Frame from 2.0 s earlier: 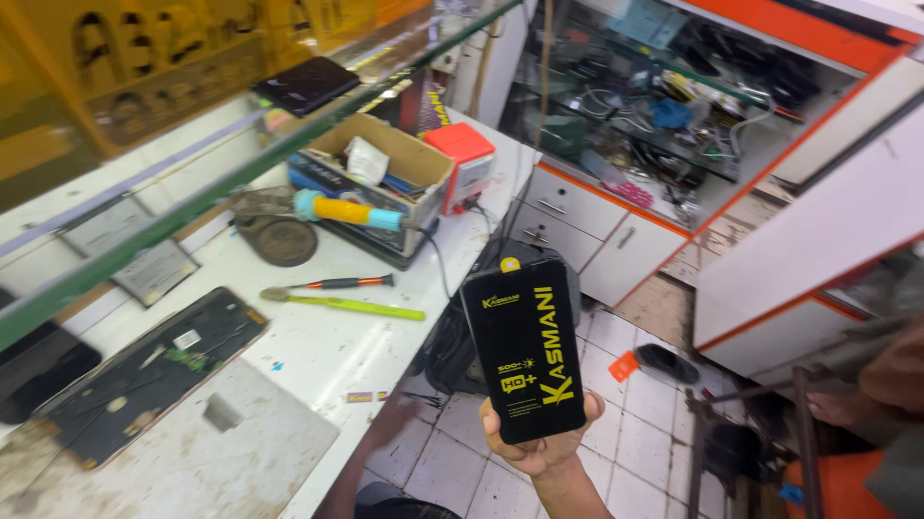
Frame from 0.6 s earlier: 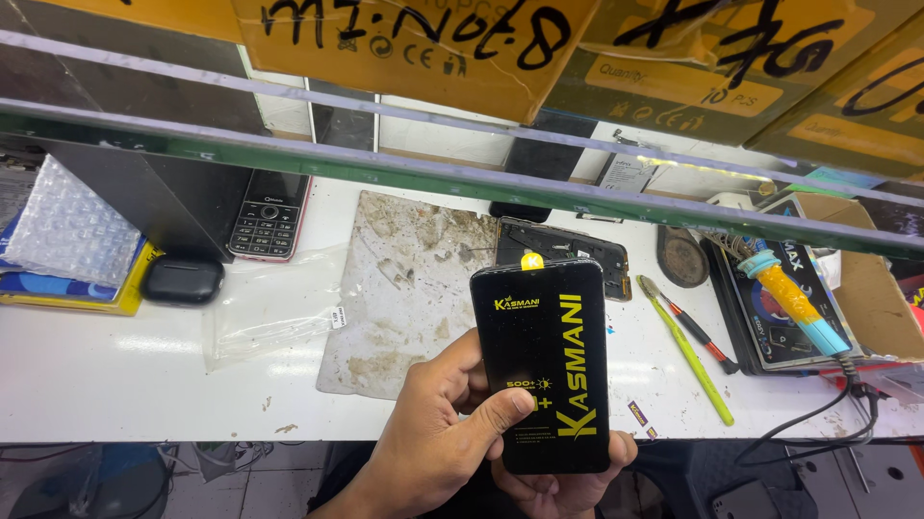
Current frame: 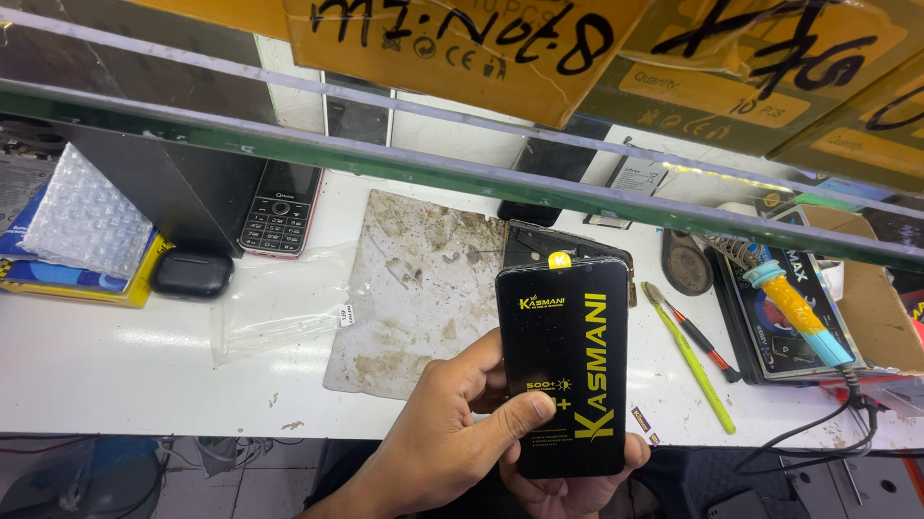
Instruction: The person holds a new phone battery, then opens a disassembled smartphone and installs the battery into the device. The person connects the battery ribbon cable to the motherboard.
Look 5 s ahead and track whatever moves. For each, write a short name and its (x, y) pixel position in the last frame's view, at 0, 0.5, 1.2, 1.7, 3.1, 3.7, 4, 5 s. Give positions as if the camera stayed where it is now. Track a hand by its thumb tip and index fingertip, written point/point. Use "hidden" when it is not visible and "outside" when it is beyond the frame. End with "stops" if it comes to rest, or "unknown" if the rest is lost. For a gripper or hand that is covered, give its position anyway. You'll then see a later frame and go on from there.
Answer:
smartphone with black and yellow Kasmani screen film: (566, 369) (565, 346) (554, 317) (563, 329) (566, 337) (562, 338) (562, 338) (475, 312)
left hand: (544, 408)/(558, 358) (578, 409)/(484, 210) (551, 333)/(480, 188) (536, 372)/(473, 228) (589, 405)/(496, 243) (573, 430)/(481, 281) (567, 431)/(483, 279) (393, 288)/(504, 274)
right hand: (642, 445)/(553, 395) (649, 412)/(552, 354) (637, 382)/(538, 341) (642, 396)/(557, 350) (641, 412)/(555, 338) (645, 412)/(566, 337) (642, 415)/(571, 325) (511, 412)/(536, 368)

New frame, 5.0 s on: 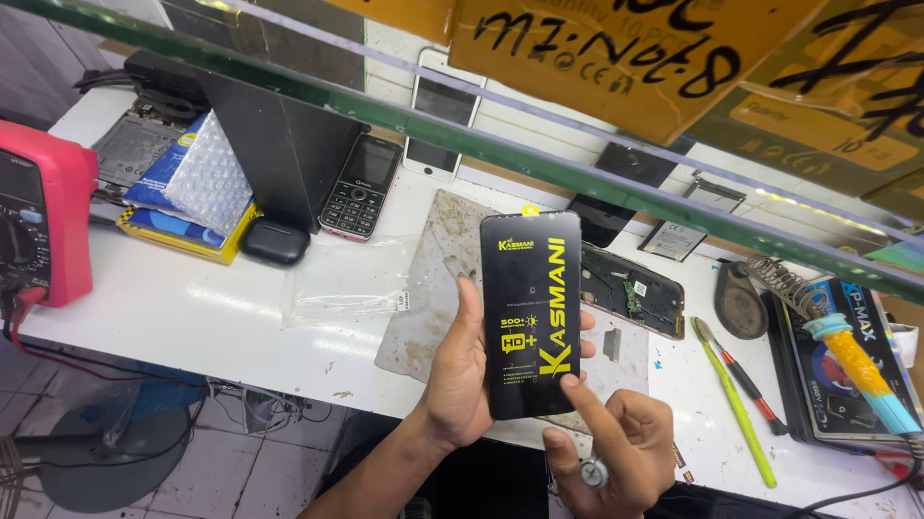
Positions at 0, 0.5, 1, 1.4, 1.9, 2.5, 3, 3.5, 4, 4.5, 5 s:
smartphone with black and yellow Kasmani screen film: (531, 316) (530, 337) (523, 344) (517, 348) (518, 362) (517, 366) (527, 367) (533, 363) (544, 364) (535, 361) (526, 352)
silver precision screwdriver: (593, 470) (558, 474) (548, 468) (573, 464) (578, 387) (560, 424) (608, 359) (611, 347) (615, 384) (610, 391) (622, 447)
left hand: (458, 281)/(564, 284) (465, 301)/(558, 310) (458, 310)/(550, 316) (457, 312)/(546, 322) (464, 328)/(546, 332) (455, 332)/(519, 327) (475, 331)/(558, 351) (481, 331)/(562, 351) (490, 332)/(551, 342) (486, 332)/(552, 331) (466, 321)/(555, 329)
right hand: (550, 420)/(582, 381) (514, 435)/(553, 385) (505, 433)/(543, 378) (535, 417)/(570, 374) (584, 362)/(569, 304) (554, 383)/(535, 328) (563, 300)/(580, 285) (564, 305)/(578, 276) (570, 317)/(606, 307) (554, 335)/(587, 291) (567, 376)/(603, 327)

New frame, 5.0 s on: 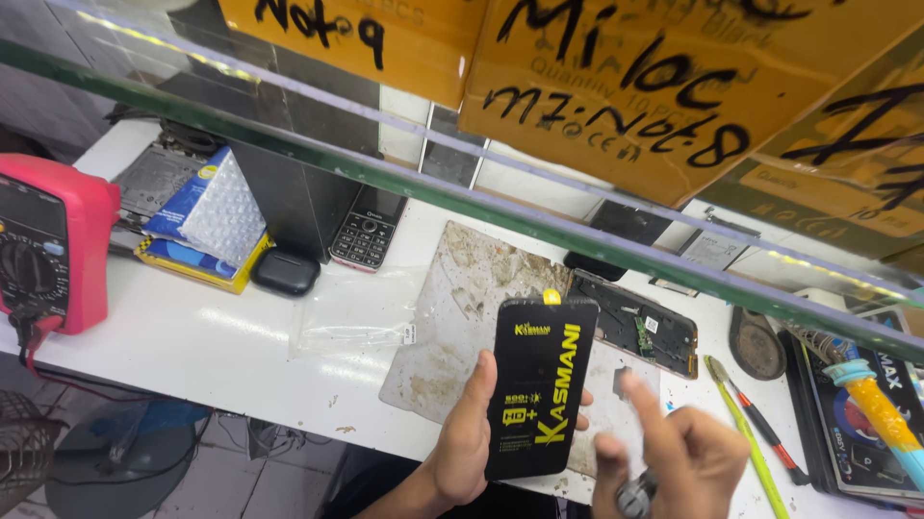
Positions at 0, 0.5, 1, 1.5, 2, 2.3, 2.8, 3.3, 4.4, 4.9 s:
smartphone with black and yellow Kasmani screen film: (539, 389) (535, 386) (530, 385) (530, 386) (527, 386) (525, 382) (518, 379) (516, 377) (507, 376) (515, 381)
silver precision screwdriver: (638, 495) outside outside outside outside outside outside outside outside outside
left hand: (479, 355)/(569, 366) (470, 348)/(564, 359) (468, 350)/(560, 362) (464, 351)/(557, 363) (461, 349)/(558, 360) (462, 349)/(555, 358) (455, 342)/(552, 353) (452, 345)/(547, 352) (440, 351)/(541, 355) (449, 356)/(549, 364)
right hand: (580, 416)/(618, 366) (514, 498)/(536, 445) (531, 481)/(555, 435) (515, 491)/(539, 443) (504, 500)/(520, 453) outside/(528, 471) (523, 518)/(547, 481) (556, 469)/(577, 446) (543, 473)/(577, 438) (549, 466)/(610, 456)

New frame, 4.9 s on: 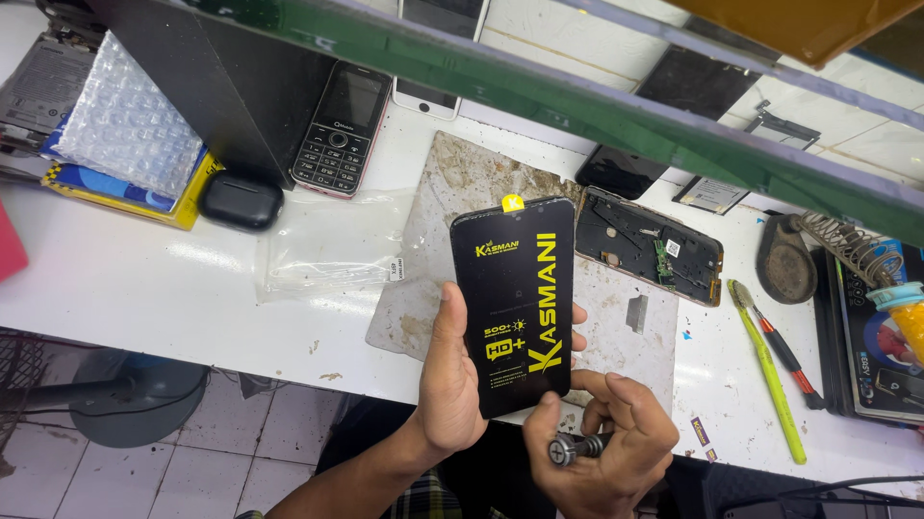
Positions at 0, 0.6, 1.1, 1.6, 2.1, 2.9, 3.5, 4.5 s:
smartphone with black and yellow Kasmani screen film: (517, 308) (513, 304) (526, 306) (570, 288) (512, 325) (520, 341) (537, 348) (616, 299)
silver precision screwdriver: (577, 447) (645, 386) (690, 321) stops
left hand: (442, 284)/(555, 289) (440, 275)/(551, 274) (453, 270)/(556, 271) (513, 290)/(543, 253) (526, 390)/(559, 288) (520, 416)/(566, 373) (529, 436)/(566, 382) (577, 332)/(564, 242)
right hand: (552, 391)/(618, 382) (597, 359)/(653, 344) (616, 352)/(620, 336) (609, 355)/(595, 324) (533, 389)/(561, 345) (582, 322)/(589, 301) (583, 320)/(587, 317) (598, 392)/(611, 330)

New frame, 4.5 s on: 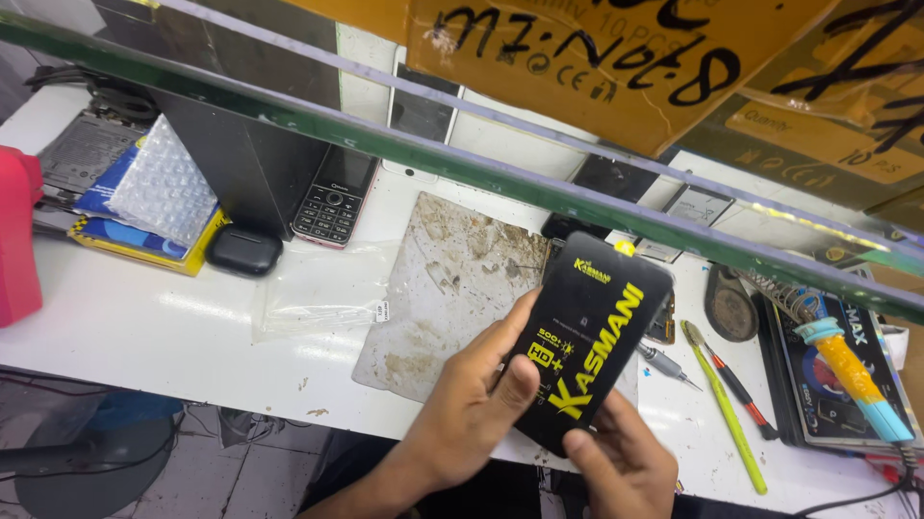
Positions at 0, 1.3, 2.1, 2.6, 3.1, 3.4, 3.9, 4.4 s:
smartphone with black and yellow Kasmani screen film: (583, 345) (553, 360) (549, 363) stops
left hand: (542, 372)/(533, 294) (534, 406)/(525, 325) (522, 394)/(513, 333) (505, 380)/(516, 338) (498, 376)/(510, 349) (500, 377)/(511, 349) (502, 380)/(510, 345) (517, 401)/(516, 342)
right hand: (574, 437)/(584, 376) (550, 409)/(552, 371) (560, 400)/(548, 379) (558, 405)/(547, 379) (566, 399)/(534, 371) (574, 399)/(539, 369) (573, 398)/(540, 366) (552, 409)/(547, 364)

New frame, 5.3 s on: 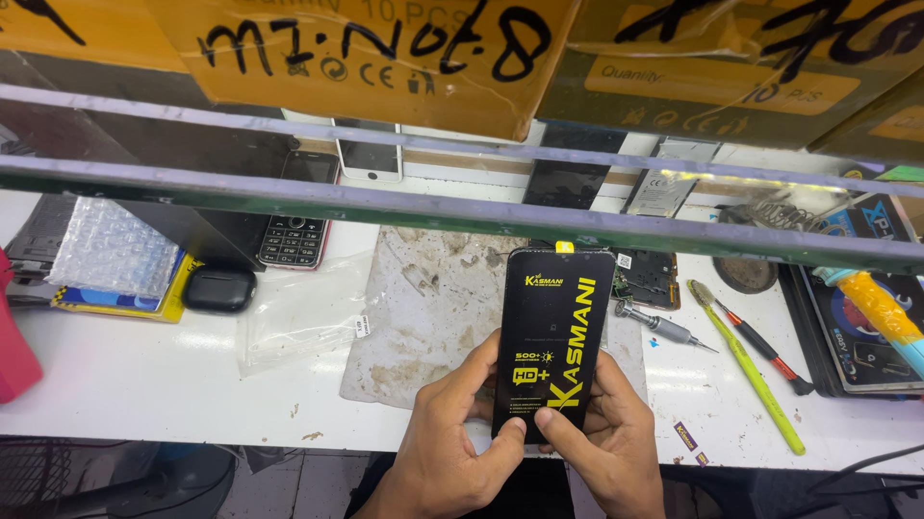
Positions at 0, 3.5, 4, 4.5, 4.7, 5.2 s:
smartphone with black and yellow Kasmani screen film: (552, 346) hidden (553, 319) (545, 342) (548, 345) (549, 363)

